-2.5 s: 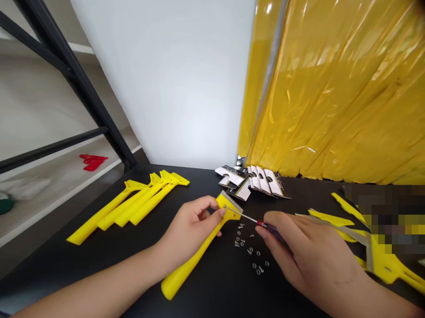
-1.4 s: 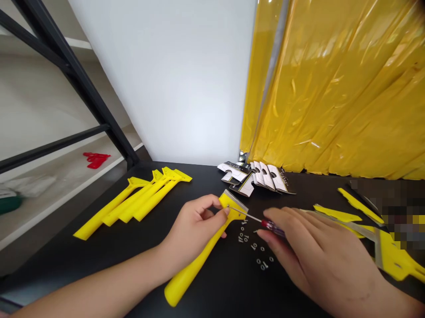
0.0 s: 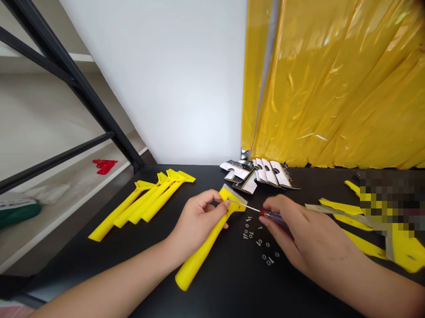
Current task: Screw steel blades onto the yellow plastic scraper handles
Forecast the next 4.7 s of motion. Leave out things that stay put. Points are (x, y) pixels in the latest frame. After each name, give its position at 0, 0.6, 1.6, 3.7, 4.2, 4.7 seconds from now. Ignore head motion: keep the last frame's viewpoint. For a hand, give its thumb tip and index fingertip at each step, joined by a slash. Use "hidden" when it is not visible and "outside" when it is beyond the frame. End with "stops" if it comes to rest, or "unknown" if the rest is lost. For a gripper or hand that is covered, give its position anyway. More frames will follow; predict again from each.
yellow scraper with fitted blade: (209, 238) (207, 236) (220, 238) hidden outside outside
red-handled screwdriver: (265, 213) (261, 215) (264, 210) (367, 183) (350, 191) (337, 197)
yellow plastic scraper handle: (151, 198) (151, 198) (151, 198) (158, 195) (169, 187) (181, 198)
left hand: (234, 203)/(226, 210) (230, 203)/(224, 209) (219, 191)/(215, 196) (179, 192)/(178, 182) (175, 189)/(170, 169) unknown
right hand: (266, 220)/(267, 217) (264, 221)/(269, 226) (258, 239)/(260, 228) (357, 174)/(373, 194) unknown

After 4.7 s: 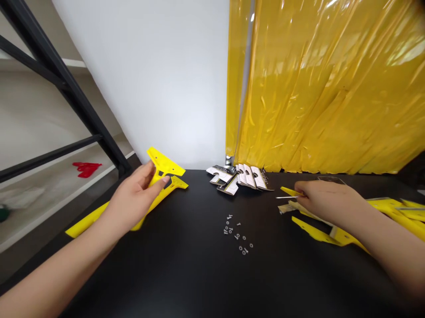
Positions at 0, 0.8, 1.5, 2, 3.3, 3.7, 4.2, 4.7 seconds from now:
red-handled screwdriver: (299, 196) (311, 199) hidden hidden hidden hidden hidden hidden
yellow plastic scraper handle: (167, 199) (191, 221) (187, 230) (189, 238) (186, 247) (185, 252) (188, 253) (185, 256)
steel scraper blade: hidden (306, 209) (238, 201) (232, 215) (226, 216) (228, 218) (224, 215) (233, 222)
yellow plastic clamp plate: (302, 204) (302, 204) (302, 204) (302, 204) (302, 204) (261, 222) (237, 227) (230, 228)
right hand: (297, 197)/(303, 202) (311, 211)/(313, 210) (231, 202)/(243, 213) (227, 224)/(236, 228) unknown

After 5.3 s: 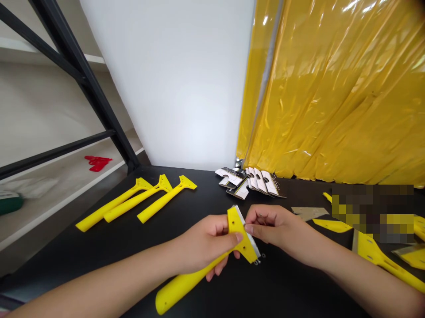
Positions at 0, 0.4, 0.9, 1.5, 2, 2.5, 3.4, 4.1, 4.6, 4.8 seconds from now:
red-handled screwdriver: hidden hidden (285, 217) (292, 219) (289, 215) (273, 229) (255, 246) (272, 207) (276, 208) (274, 210)
yellow plastic scraper handle: (206, 265) (232, 224) (221, 216) (221, 218) (212, 219) (207, 247) (201, 238) (209, 248) (206, 246) (205, 244)
steel scraper blade: (248, 231) (243, 218) (238, 206) (240, 207) (240, 195) (235, 203) (225, 193) (232, 199) (232, 197) (230, 196)
yellow plastic clamp plate: (242, 235) (237, 221) (231, 207) (233, 209) (237, 205) (234, 212) (217, 199) (229, 207) (225, 205) (223, 204)
left hand: (249, 236)/(243, 246) (233, 229)/(233, 234) (234, 216)/(229, 231) (235, 219)/(239, 222) (234, 218)/(232, 194) (240, 212)/(232, 233) (225, 200)/(221, 219) (233, 207)/(230, 232) (233, 204)/(230, 227) (233, 204)/(227, 228)
right hand: (243, 225)/(250, 235) (240, 220)/(252, 240) (247, 212)/(250, 231) (252, 211)/(252, 233) (248, 211)/(249, 222) (248, 212)/(247, 225) (245, 233)/(244, 242) (247, 215)/(261, 226) (254, 213)/(266, 228) (255, 213)/(267, 230)

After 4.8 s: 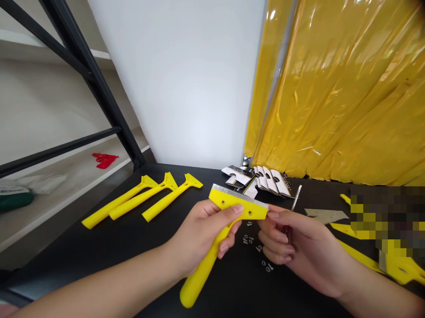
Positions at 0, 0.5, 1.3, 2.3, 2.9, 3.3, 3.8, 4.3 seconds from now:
red-handled screwdriver: (292, 212) (273, 196) (283, 199) (282, 199) (287, 200) (299, 223) (293, 231) (269, 229)
yellow plastic scraper handle: (214, 247) (209, 235) (208, 237) (208, 237) (208, 241) (214, 252) stops
steel scraper blade: (240, 195) (233, 187) (232, 189) (232, 190) (232, 194) (244, 208) (246, 209) (244, 212)
yellow plastic clamp plate: (238, 205) (231, 196) (230, 197) (230, 198) (230, 201) (241, 216) stops
left hand: (244, 205)/(237, 231) (234, 193)/(227, 220) (235, 194)/(229, 218) (236, 196)/(230, 219) (236, 201)/(227, 219) (249, 220)/(238, 235) (253, 221)/(237, 239) (248, 222)/(235, 239)
right hand: (268, 215)/(283, 235) (266, 194)/(259, 190) (273, 203)/(275, 215) (270, 203)/(274, 216) (274, 204)/(277, 216) (292, 222)/(292, 225) (287, 228)/(287, 240) (276, 233)/(267, 226)

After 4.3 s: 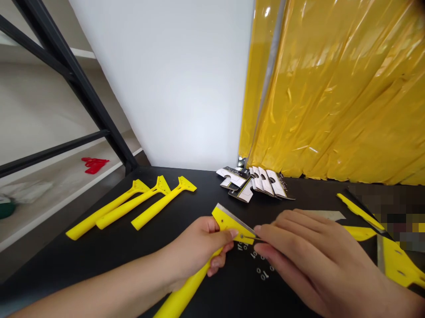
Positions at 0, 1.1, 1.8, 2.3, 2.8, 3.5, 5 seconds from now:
red-handled screwdriver: (262, 240) (258, 227) (260, 226) (258, 229) (259, 227) (259, 226) hidden
yellow plastic scraper handle: (203, 267) (194, 248) (195, 248) (194, 248) (193, 248) (194, 248) (204, 236)
steel scraper blade: (237, 219) (225, 203) (225, 203) (226, 204) (225, 202) (226, 202) (234, 195)
yellow plastic clamp plate: (234, 227) (222, 211) (222, 211) (224, 211) (222, 209) (223, 210) (231, 203)
small steel screw: (242, 236) (231, 217) (230, 217) (232, 219) (230, 217) (231, 217) (239, 209)
left hand: (241, 230)/(228, 248) (231, 215)/(218, 228) (231, 215)/(219, 227) (232, 216)/(219, 227) (231, 217)/(219, 225) (230, 218)/(220, 226) (228, 202)/(230, 208)
right hand: (268, 244)/(258, 238) (259, 228)/(267, 239) (260, 229)/(265, 235) (258, 229)/(270, 238) (259, 228)/(266, 236) (258, 229)/(267, 239) (264, 248)/(241, 247)

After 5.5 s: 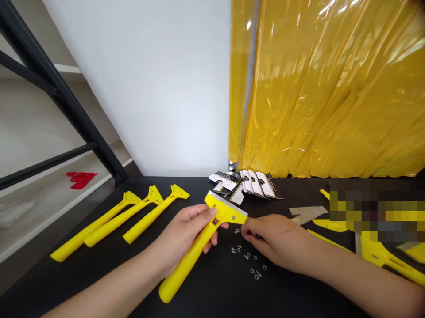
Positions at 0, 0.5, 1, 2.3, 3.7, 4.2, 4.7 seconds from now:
yellow plastic scraper handle: (199, 245) (213, 284) (213, 267) (198, 241) stops
steel scraper blade: (228, 202) (262, 252) (255, 237) (225, 197) stops
yellow plastic clamp plate: (226, 210) (256, 262) (250, 245) (222, 206) stops
small steel screw: (234, 217) (263, 277) (257, 258) (231, 212) stops
left hand: (221, 208)/(225, 222) (245, 256)/(251, 270) (240, 239)/(239, 238) (214, 203)/(213, 210) stops
right hand: (252, 238)/(247, 242) (245, 236)/(248, 243) (249, 223)/(248, 238) (260, 206)/(263, 213) (254, 218)/(256, 221) (256, 216)/(259, 222) (256, 216)/(259, 223)

